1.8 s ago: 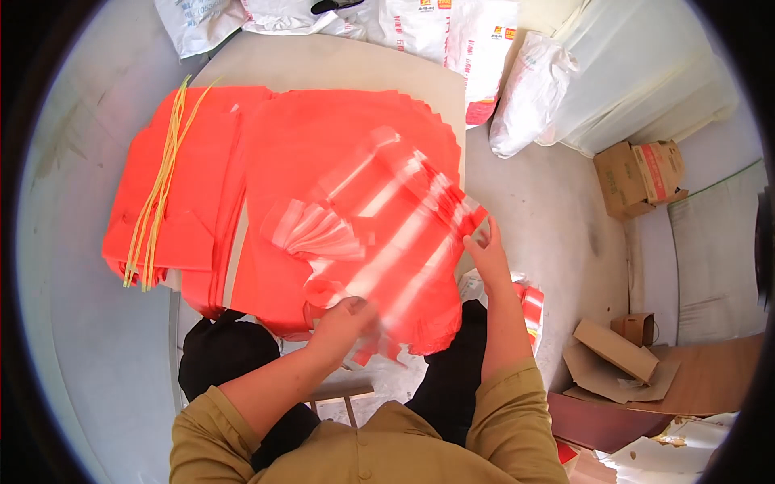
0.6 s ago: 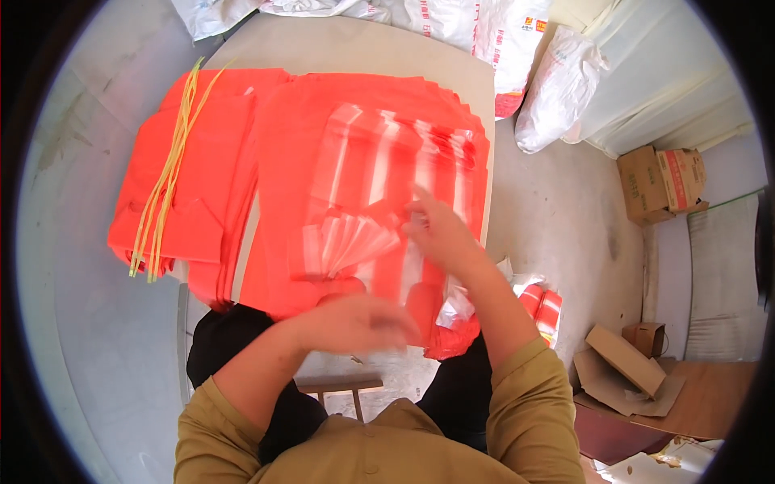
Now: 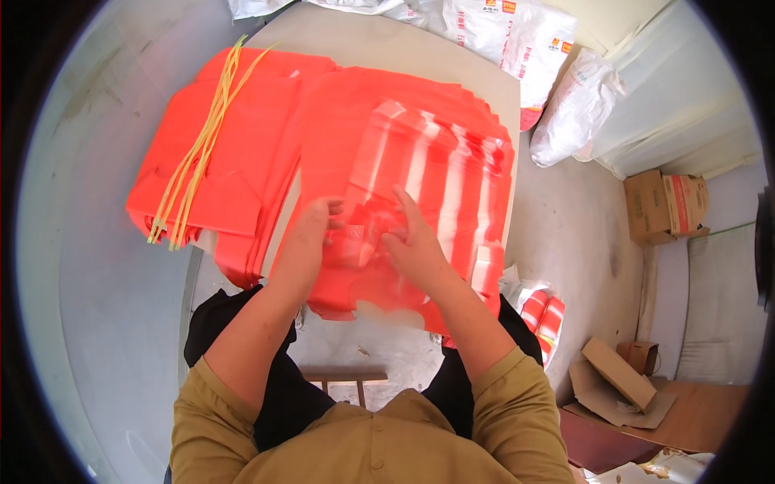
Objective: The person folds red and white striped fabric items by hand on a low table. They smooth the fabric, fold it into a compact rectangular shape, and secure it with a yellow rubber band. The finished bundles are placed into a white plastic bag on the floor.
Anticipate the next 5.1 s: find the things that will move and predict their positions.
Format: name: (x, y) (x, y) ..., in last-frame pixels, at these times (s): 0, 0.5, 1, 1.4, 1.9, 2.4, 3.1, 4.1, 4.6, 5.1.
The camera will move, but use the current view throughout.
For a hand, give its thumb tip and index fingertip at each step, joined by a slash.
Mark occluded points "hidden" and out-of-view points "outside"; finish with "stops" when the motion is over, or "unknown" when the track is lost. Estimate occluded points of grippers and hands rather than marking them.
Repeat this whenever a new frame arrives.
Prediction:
left hand: (316, 202)/(337, 201) (337, 214)/(349, 223) (388, 253)/(390, 237) (393, 257)/(394, 239) (448, 303)/(461, 285) (458, 302)/(465, 283) (466, 288)/(467, 294) (466, 287)/(473, 313) (469, 290)/(474, 306) (465, 306)/(459, 320)
right hand: (381, 240)/(394, 193) (484, 227)/(483, 206) (498, 257)/(499, 238) (491, 268)/(489, 247) (513, 286)/(508, 270) (491, 302)/(486, 284) (493, 296)/(487, 285) (513, 293)/(499, 287) (500, 331)/(490, 319) (494, 274)/(494, 258)

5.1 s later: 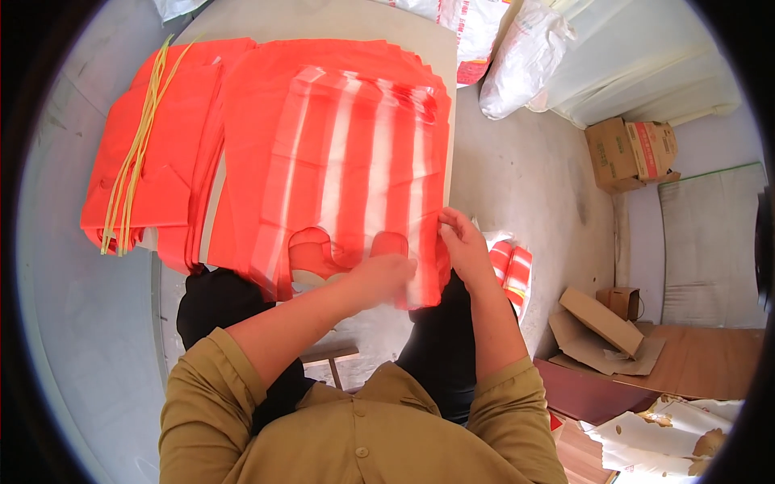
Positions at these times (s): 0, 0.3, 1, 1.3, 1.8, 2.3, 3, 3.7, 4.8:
stack of red and white striped bags: (355, 168) (355, 167) (354, 171) (355, 171) (357, 168) (360, 167) (367, 171) stops
left hand: (413, 264)/(411, 280) (403, 253)/(412, 260) (389, 245)/(402, 242) (387, 239)/(401, 236) (390, 233)/(404, 228) (400, 240)/(415, 239) (385, 232)/(404, 242) (386, 226)/(414, 245) (394, 246)/(413, 252)
right hand: (443, 227)/(442, 211) (446, 223)/(445, 205) (431, 233)/(440, 201) (429, 238)/(437, 203) (431, 231)/(435, 201) (434, 228)/(420, 217) (434, 251)/(409, 238) (450, 274)/(411, 254) (435, 266)/(434, 221)

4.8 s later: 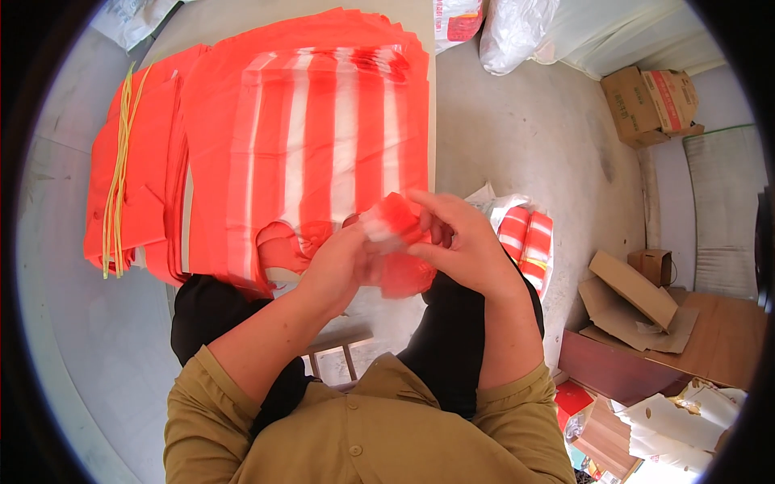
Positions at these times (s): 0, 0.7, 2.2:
left hand: (366, 230)/(389, 235) (408, 272)/(420, 263) (234, 216)/(226, 185)
right hand: (416, 249)/(408, 196) (424, 210)/(410, 199) (337, 245)/(322, 224)

